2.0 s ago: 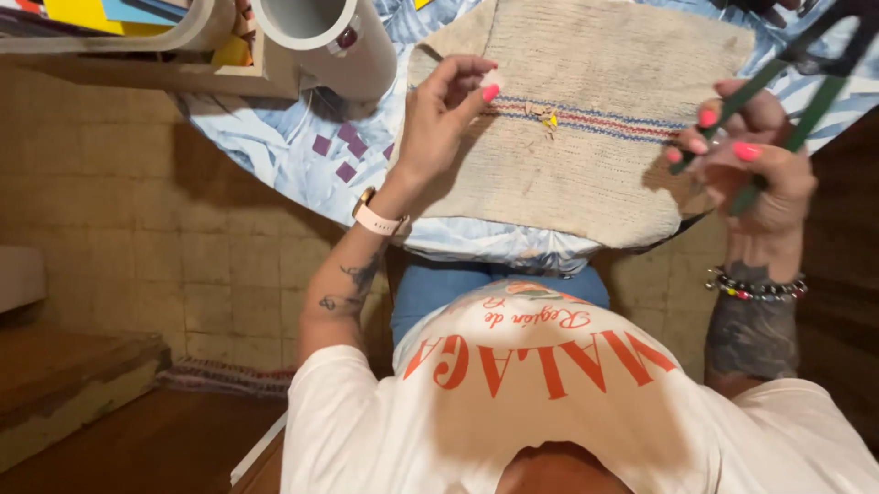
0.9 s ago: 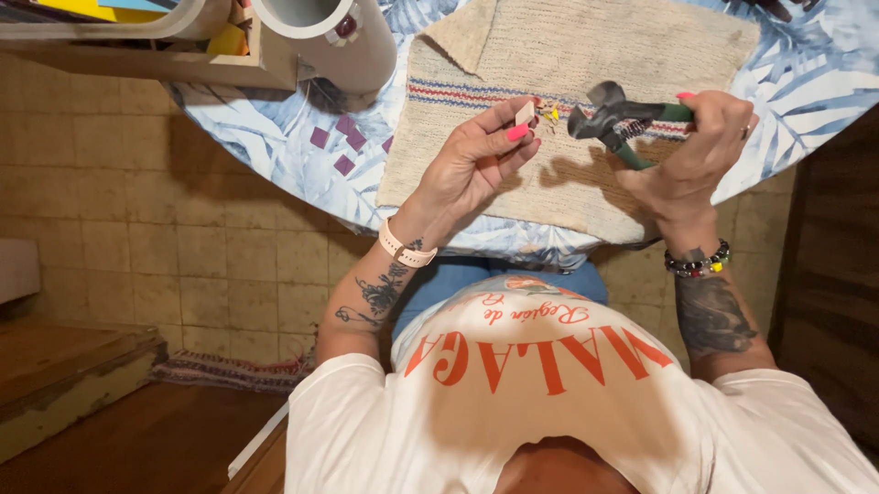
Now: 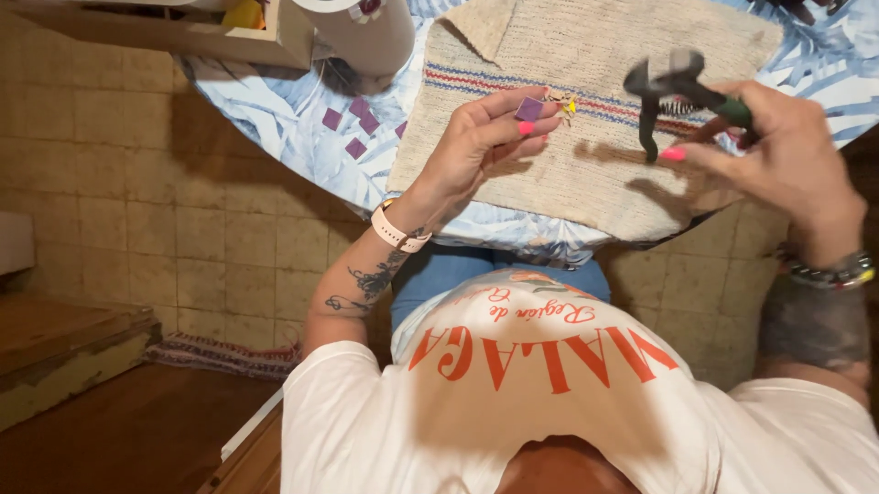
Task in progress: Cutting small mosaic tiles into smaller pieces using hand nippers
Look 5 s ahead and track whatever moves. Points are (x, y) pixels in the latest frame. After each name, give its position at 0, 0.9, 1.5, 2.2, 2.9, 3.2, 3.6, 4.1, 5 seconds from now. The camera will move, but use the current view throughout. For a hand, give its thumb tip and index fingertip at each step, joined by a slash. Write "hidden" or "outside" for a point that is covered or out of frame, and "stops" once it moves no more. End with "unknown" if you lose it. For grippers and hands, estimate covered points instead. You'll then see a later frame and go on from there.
green-handled tile nippers: (680, 96) (646, 118) (649, 114) outside (613, 32) (602, 42) (636, 10) (603, 26) (599, 47)
small purple mosaic tile: (529, 110) (538, 117) (546, 146) (508, 49) (533, 26) (542, 38) (522, 24) (515, 22) (534, 52)
left hand: (530, 127)/(545, 93) (536, 126)/(549, 101) (543, 156)/(548, 131) (510, 65)/(507, 41) (526, 39)/(529, 9) (532, 46)/(537, 18) (522, 37)/(518, 8) (517, 35)/(513, 6) (528, 59)/(537, 35)
right hand: (673, 158)/(693, 103) (650, 158)/(638, 129) (641, 158)/(626, 137) (639, 9)/outside (655, 44)/(637, 4) (651, 55)/(631, 10) (597, 69)/outside (624, 59)/(645, 68) (647, 67)/(614, 20)

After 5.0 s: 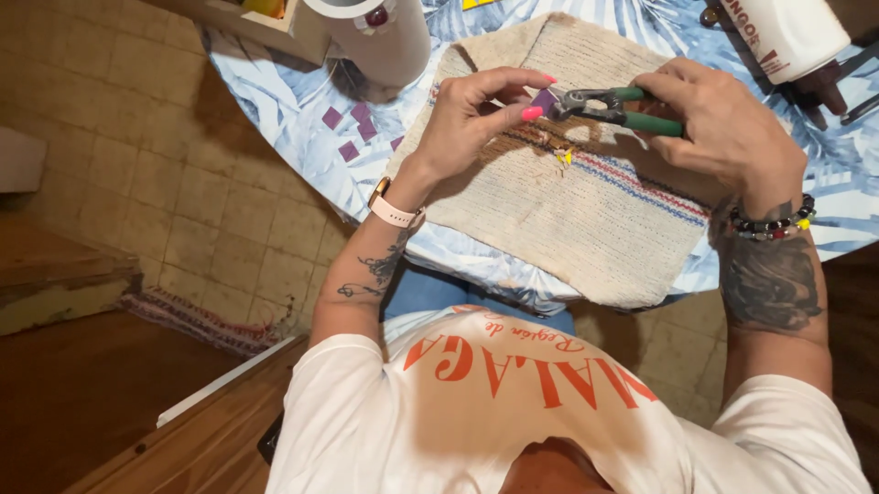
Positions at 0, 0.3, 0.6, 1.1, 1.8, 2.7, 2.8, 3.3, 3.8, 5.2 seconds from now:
left hand: (537, 105)/(550, 84) (538, 103)/(550, 84) (536, 103)/(550, 85) (536, 102)/(551, 85) (555, 95)/(538, 120) stops
right hand: (662, 138)/(639, 84) (663, 133)/(644, 82) (662, 134)/(647, 84) (657, 131)/(648, 90) (662, 129)/(650, 108) (661, 133)/(658, 106) (660, 131)/(659, 106) (658, 129)/(655, 103) (651, 117)/(661, 109) (657, 131)/(638, 78)

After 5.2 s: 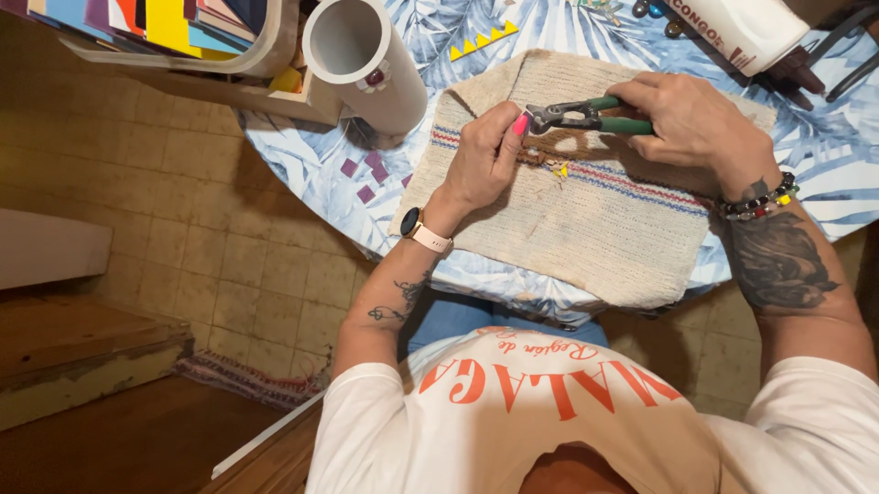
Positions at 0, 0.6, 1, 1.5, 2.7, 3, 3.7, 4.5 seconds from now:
green-handled tile nippers: (593, 115) (595, 116) (596, 113) (590, 120) (605, 109) (592, 144) (597, 123) (595, 120)
small purple mosaic tile: (527, 119) (527, 121) (524, 117) (521, 114) (544, 135) (553, 149) (536, 131) (522, 121)
left hand: (523, 121)/(514, 141) (523, 122)/(514, 142) (517, 119)/(510, 142) (516, 117)/(511, 138) (539, 135)/(529, 161) (550, 152)/(560, 172) (527, 127)/(537, 141) (513, 118)/(518, 135)
right hand: (638, 138)/(611, 94) (627, 131)/(625, 112) (633, 129)/(622, 99) (619, 135)/(605, 100) (587, 144)/(575, 107) (569, 156)/(567, 124) (580, 140)/(586, 110) (635, 140)/(618, 114)

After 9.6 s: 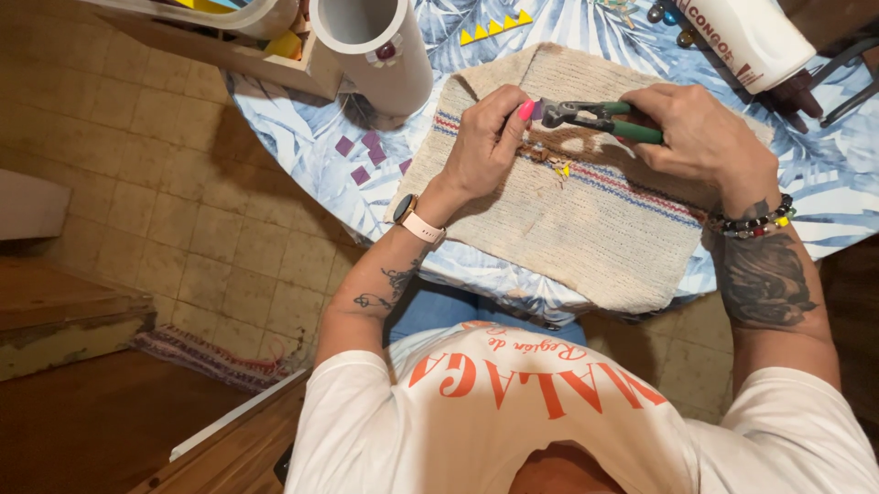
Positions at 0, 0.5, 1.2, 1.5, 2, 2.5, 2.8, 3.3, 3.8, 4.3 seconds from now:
right hand: (643, 143)/(629, 114) (636, 142)/(624, 115) (636, 141)/(634, 125) (633, 139)/(637, 123) (615, 141)/(630, 121) (621, 139)/(631, 121) (622, 127)/(637, 124) (636, 139)/(621, 101) (638, 144)/(619, 103) (630, 137)/(628, 122)

